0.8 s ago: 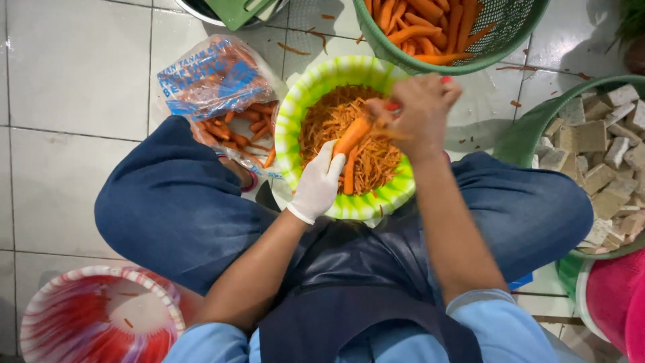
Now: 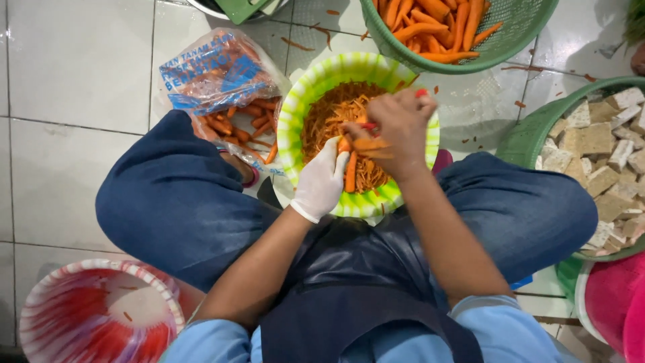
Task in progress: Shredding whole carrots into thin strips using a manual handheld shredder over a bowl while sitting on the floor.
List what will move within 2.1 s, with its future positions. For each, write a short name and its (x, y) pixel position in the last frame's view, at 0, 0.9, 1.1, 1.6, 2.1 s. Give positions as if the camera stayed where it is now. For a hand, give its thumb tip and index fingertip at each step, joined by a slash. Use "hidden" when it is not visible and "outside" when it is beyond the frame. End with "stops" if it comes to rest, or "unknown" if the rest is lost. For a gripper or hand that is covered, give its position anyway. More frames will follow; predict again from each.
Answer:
red handheld shredder: (384, 117) (404, 111) (409, 104) (409, 103) (415, 102)
left hand: (344, 156)/(343, 142) (344, 150)/(348, 146) (341, 150)/(349, 148) (339, 145)/(352, 164) (350, 155)/(349, 144)
right hand: (347, 115)/(375, 122) (363, 99)/(396, 108) (367, 97)/(399, 102) (377, 96)/(401, 104) (371, 102)/(402, 108)

